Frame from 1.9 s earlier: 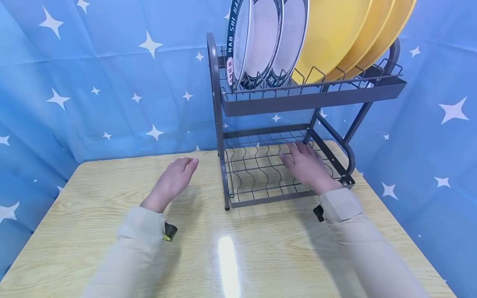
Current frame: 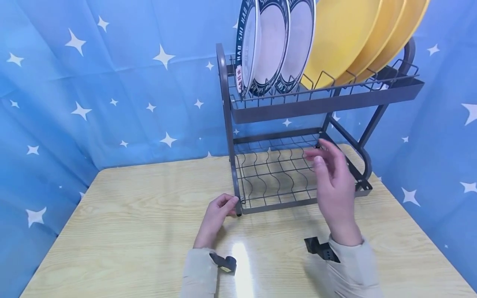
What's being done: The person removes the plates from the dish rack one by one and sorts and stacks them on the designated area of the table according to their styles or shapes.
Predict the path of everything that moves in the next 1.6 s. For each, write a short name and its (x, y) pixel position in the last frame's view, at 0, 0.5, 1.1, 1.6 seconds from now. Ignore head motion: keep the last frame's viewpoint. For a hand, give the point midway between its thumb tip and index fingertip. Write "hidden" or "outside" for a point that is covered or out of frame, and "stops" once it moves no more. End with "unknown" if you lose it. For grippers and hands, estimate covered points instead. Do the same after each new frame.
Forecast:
right hand: (327, 148) (372, 99) (376, 22) (361, 36)

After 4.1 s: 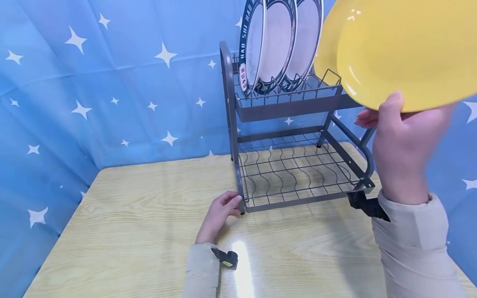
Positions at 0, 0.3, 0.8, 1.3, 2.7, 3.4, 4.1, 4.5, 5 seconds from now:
yellow plate: (414, 43) (418, 58) (412, 88) (402, 101) (360, 102) (307, 140) (283, 158) (275, 168) (270, 174)
left hand: (247, 197) (247, 197) (247, 199) (246, 199) (237, 189) (242, 184) (247, 184) (245, 184) (241, 182)
right hand: (413, 83) (420, 100) (410, 133) (396, 152) (365, 152) (349, 156) (328, 166) (318, 169) (312, 171)

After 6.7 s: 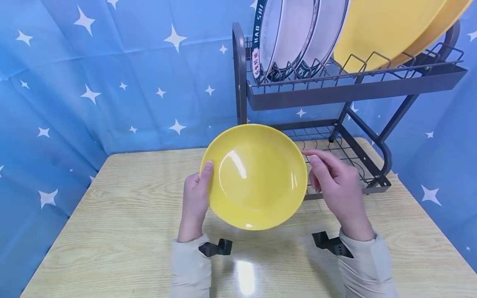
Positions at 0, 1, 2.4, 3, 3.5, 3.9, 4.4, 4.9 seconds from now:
yellow plate: (254, 176) (243, 170) (225, 163) (213, 160) (200, 154) (190, 154) (191, 165) (195, 172)
left hand: (221, 173) (212, 170) (196, 166) (185, 164) (173, 163) (177, 169) (189, 180) (195, 186)
right hand: (315, 157) (321, 153) (374, 127) (419, 58) (427, 33) (433, 15) (427, 15) (427, 20)

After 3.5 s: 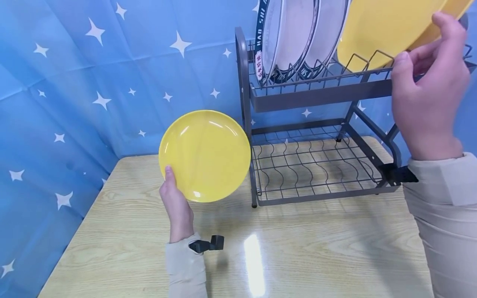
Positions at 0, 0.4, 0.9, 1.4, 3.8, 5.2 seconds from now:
yellow plate: (205, 156) (197, 156) (198, 166) (201, 173) stops
yellow plate: (388, 28) (388, 28) (388, 28) (393, 25) (412, 30) (439, 42)
left hand: (180, 165) (183, 171) (196, 181) (202, 187) (188, 192) (191, 174)
right hand: (430, 30) (436, 12) (431, 11) (431, 17) (439, 40) (454, 87)

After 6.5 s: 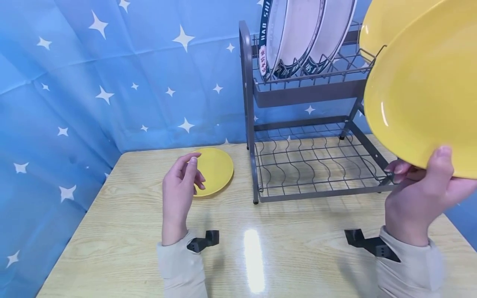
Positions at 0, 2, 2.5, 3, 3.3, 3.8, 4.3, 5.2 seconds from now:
yellow plate: (432, 91) hidden (304, 162) (294, 168) (287, 171) (280, 172) (275, 170) (259, 162)
left hand: (203, 157) (239, 164) (242, 164) (241, 175) (240, 176) (235, 175) (231, 172) (215, 166)

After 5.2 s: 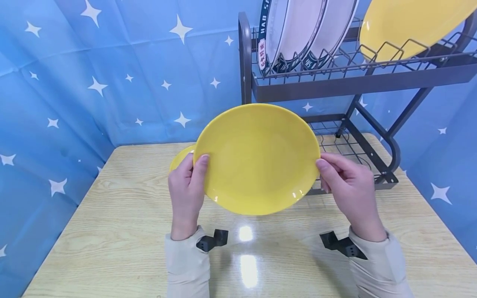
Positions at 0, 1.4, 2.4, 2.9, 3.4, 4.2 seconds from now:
yellow plate: (257, 159) (210, 136) (185, 130) (181, 133) (177, 134) (187, 148)
left hand: (212, 162) (172, 150) (154, 152) (155, 154) (164, 155) (180, 163)
right hand: (324, 161) (385, 131) (448, 51) (461, 30) (457, 21) (463, 3)

